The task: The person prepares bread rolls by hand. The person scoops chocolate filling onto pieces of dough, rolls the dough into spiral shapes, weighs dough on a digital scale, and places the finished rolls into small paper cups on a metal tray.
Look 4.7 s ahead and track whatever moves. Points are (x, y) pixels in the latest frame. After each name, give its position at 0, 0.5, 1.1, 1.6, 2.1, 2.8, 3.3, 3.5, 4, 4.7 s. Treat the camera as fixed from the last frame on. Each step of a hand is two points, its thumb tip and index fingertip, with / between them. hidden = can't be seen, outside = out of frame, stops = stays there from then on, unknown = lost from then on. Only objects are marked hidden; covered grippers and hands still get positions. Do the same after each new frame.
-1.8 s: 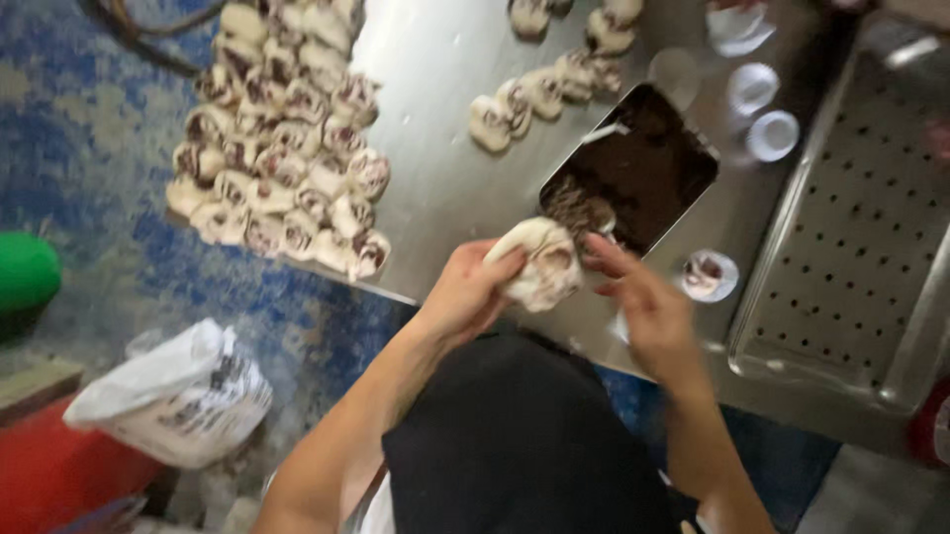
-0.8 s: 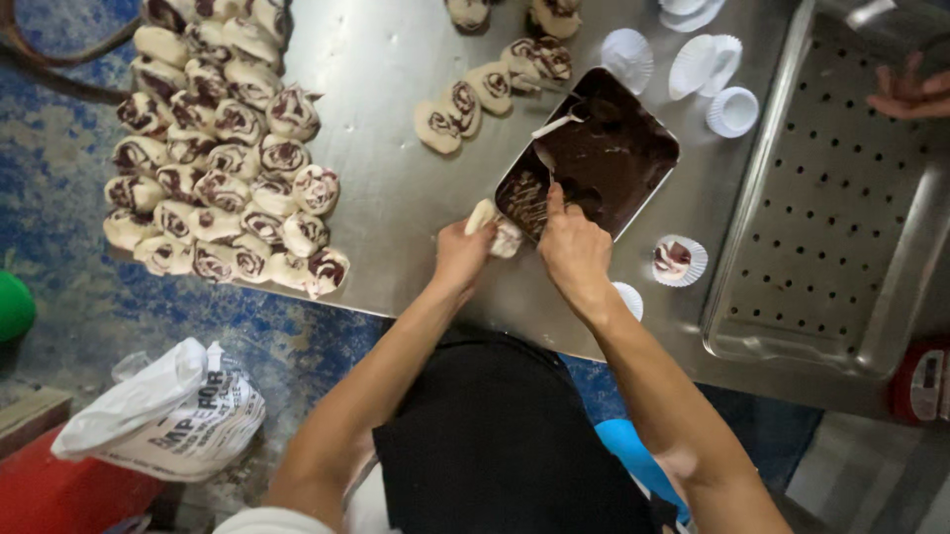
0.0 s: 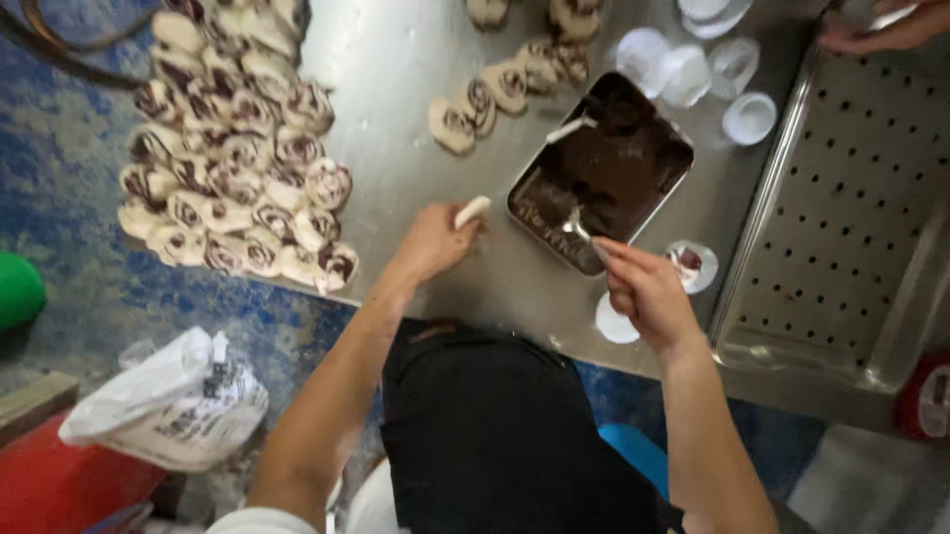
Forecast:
chocolate swirl dough piece: (472, 212) (505, 184) (486, 181) (512, 218) (542, 263) (550, 284) (569, 265) (559, 271) (555, 284) (563, 251)
metal spoon: (580, 230) (557, 232) (589, 216) (570, 226) stops
left hand: (476, 223)/(475, 221) (493, 173)/(508, 158) (474, 169)/(488, 146) (524, 242)/(517, 187) (545, 282)/(559, 240) (544, 301)/(561, 239) (544, 261)/(566, 232) (521, 272)/(552, 221) (510, 287)/(577, 258) (504, 188)/(575, 211)
right hand: (616, 264)/(597, 245) (587, 297)/(581, 261) (606, 264)/(607, 240) (544, 258)/(556, 234) (554, 286)/(576, 276) (544, 307)/(556, 279) (552, 285)/(579, 258) (571, 283)/(583, 265) (582, 310)/(593, 276) (589, 266)/(594, 256)

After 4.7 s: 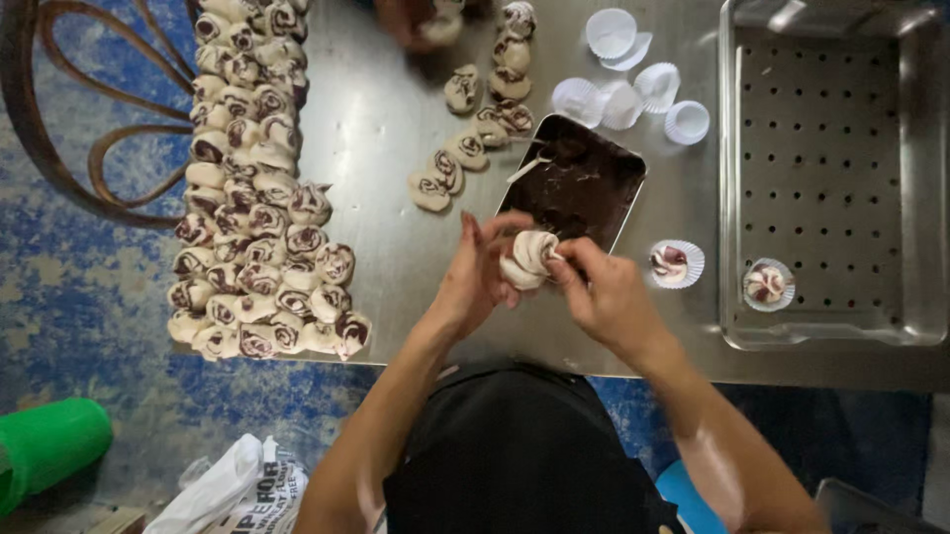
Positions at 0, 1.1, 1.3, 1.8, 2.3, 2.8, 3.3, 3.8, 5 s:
chocolate swirl dough piece: (530, 258) (521, 293) (538, 311) (627, 317) (826, 290) (836, 283) stops
finished roll in paper cup: (674, 264) (674, 264) (674, 264) (674, 264) (674, 264) (674, 264) (710, 240) (899, 292) (885, 299)
white paper cup: (635, 312) (635, 312) (635, 312) (635, 312) (822, 294) (838, 286) stops
white paper cup: hidden hidden hidden hidden (541, 338) (501, 316) (519, 312) stops
left hand: (459, 215)/(530, 222) (499, 243)/(524, 250) (515, 278)/(513, 246) (560, 302)/(565, 299) (535, 289)/(543, 315) (492, 271)/(506, 290) (509, 287)/(514, 280) (460, 273)/(467, 270) (427, 266)/(429, 251)
right hand: (551, 264)/(555, 254) (516, 311)/(512, 259) (535, 333)/(539, 297) (617, 333)/(619, 309) (814, 302)/(871, 291) (829, 317)/(841, 311) (706, 248)/(728, 232) (834, 275)/(864, 260) (446, 175)/(428, 147)

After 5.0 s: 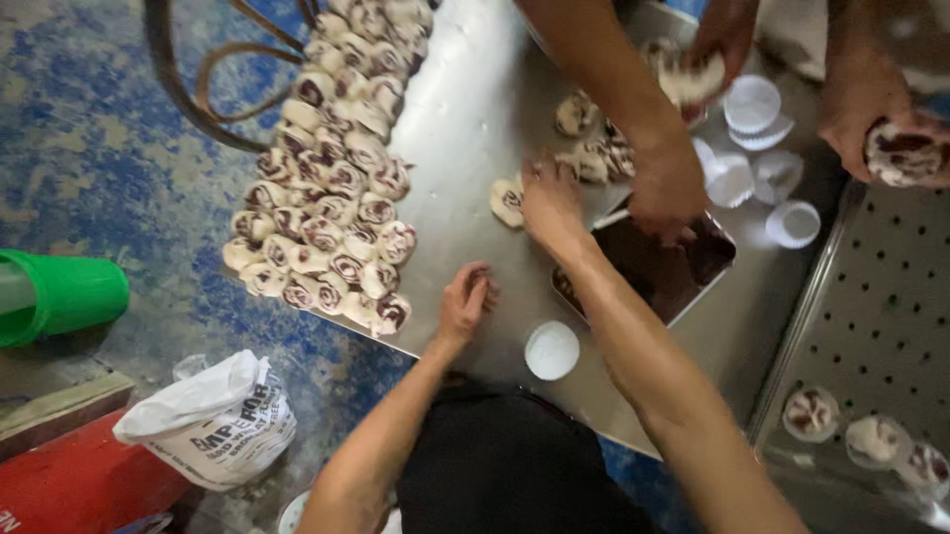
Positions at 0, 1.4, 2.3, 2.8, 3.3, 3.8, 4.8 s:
metal spoon: (614, 311) (614, 311) (614, 311) (614, 311) (614, 311) (641, 303) (607, 319)
chocolate swirl dough piece: (533, 184) (534, 360) (539, 339) (578, 349) (529, 331) (502, 314) (521, 319)
left hand: (484, 279)/(489, 265) (486, 267)/(584, 224) (560, 282)/(615, 271) (578, 315)/(582, 307) (533, 321)/(539, 320) (506, 318)/(508, 312) (525, 321)/(528, 322)
right hand: (534, 199)/(526, 166) (557, 266)/(588, 201) (563, 358)/(584, 328) (610, 376)/(611, 356) (656, 354)/(661, 352) (645, 344)/(651, 322) (624, 342)/(609, 322)

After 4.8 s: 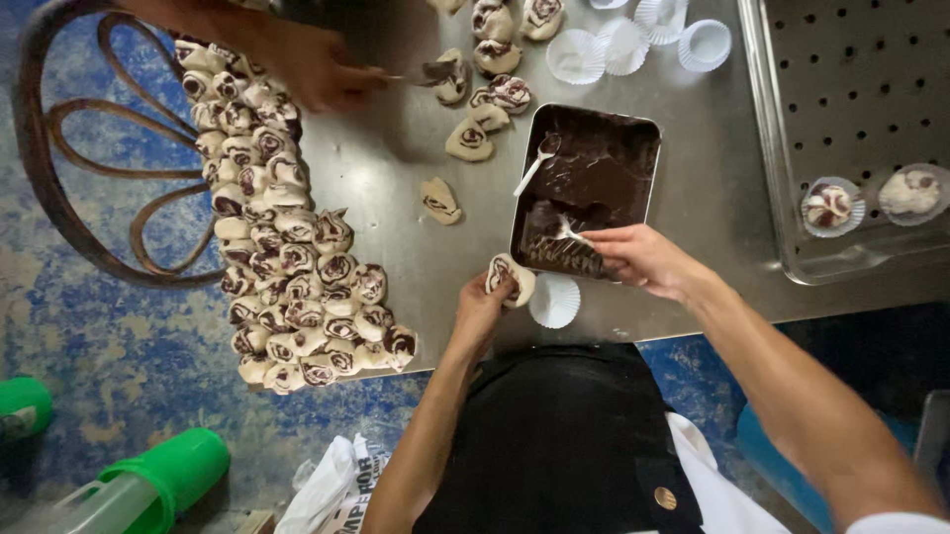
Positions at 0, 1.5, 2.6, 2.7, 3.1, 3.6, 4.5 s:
metal spoon: (573, 234) (551, 249) (581, 240) (580, 235) (642, 253) stops
chocolate swirl dough piece: (509, 279) (498, 273) (528, 241) (526, 243) (557, 253) (667, 283) (652, 318)
left hand: (509, 280)/(514, 279) (487, 265)/(497, 256) (533, 241)/(523, 222) (528, 243)/(521, 222) (557, 256)/(555, 230) (666, 291)/(668, 253) (609, 315)/(646, 282)
right hand: (598, 246)/(578, 236) (585, 266)/(570, 252) (603, 283)/(593, 253) (605, 269)/(595, 243) (598, 266)/(596, 249) (697, 290)/(707, 267) (659, 352)/(676, 333)

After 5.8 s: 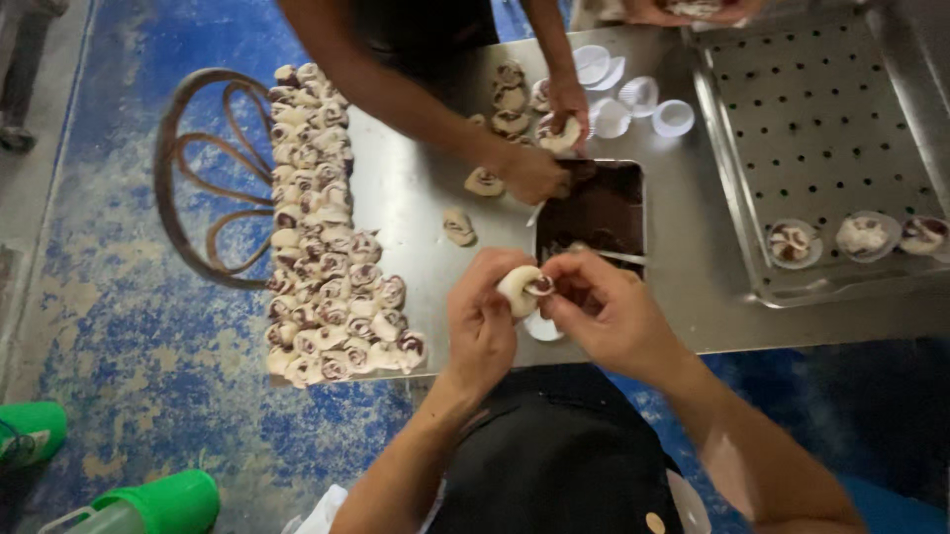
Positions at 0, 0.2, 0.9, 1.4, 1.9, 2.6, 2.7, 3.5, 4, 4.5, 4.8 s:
chocolate swirl dough piece: (524, 289) (572, 270) (608, 247) (576, 261) (533, 328) (701, 291) (689, 291) (707, 299) stops
chocolate swirl dough piece: (459, 227) (459, 227) (459, 227) (459, 227) (459, 227) (459, 227) (459, 227) (459, 227) (454, 224) (436, 247) (482, 219)
white paper cup: (543, 325) (543, 325) (543, 325) (543, 325) (529, 331) (694, 301) (680, 294) (703, 300) stops
white paper cup: hidden hidden hidden hidden hidden (691, 270) (706, 250) stops
left hand: (495, 289)/(532, 265) (557, 240)/(600, 241) (587, 209)/(620, 213) (551, 251)/(570, 239) (496, 331)/(517, 329) (473, 283)/(468, 278) (490, 285)/(470, 278) (597, 287)/(618, 282) (463, 285)/(500, 267) (381, 239)/(419, 221) (440, 198)/(468, 211)
right hand: (549, 303)/(546, 273) (602, 282)/(604, 250) (639, 231)/(644, 214) (600, 284)/(589, 234) (541, 330)/(526, 310) (696, 293)/(709, 264) (683, 294)/(692, 263) (693, 282)/(725, 255) (452, 228)/(452, 205) (448, 257)/(440, 235) (490, 238)/(491, 206)

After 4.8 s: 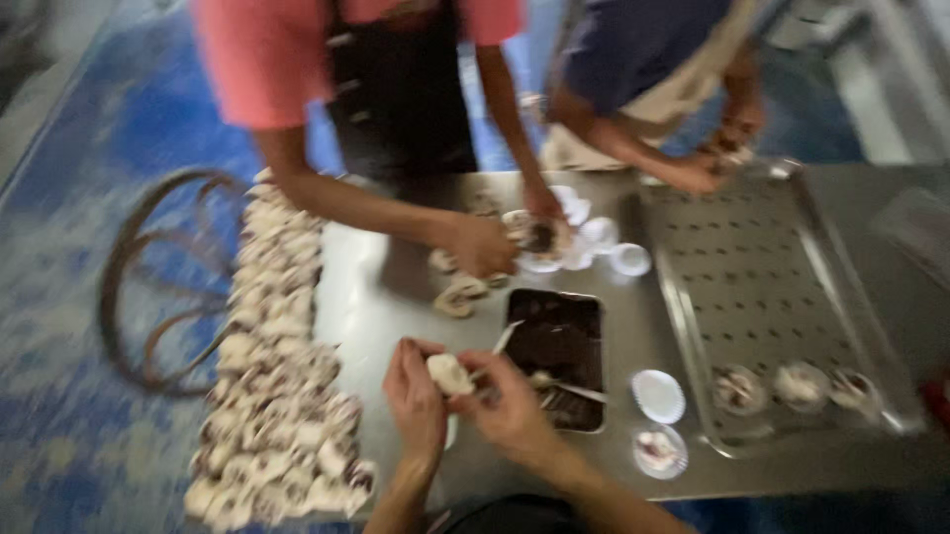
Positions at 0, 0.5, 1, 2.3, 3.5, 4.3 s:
metal spoon: (566, 387) (566, 387) (566, 387) (566, 387) (561, 383) (613, 381)
chocolate swirl dough piece: (450, 374) (524, 379) hidden (544, 378) (503, 465) (534, 453)
left hand: (410, 352)/(437, 363) (417, 334)/(467, 328) (491, 343)/(524, 294) (558, 388)/(556, 370) (503, 455)/(505, 447) (534, 445)/(541, 442)
right hand: (457, 398)/(460, 363) (537, 400)/(537, 381) (577, 347)/(606, 284) (608, 376)/(607, 360) (585, 399)/(591, 391) (637, 412)/(630, 398)

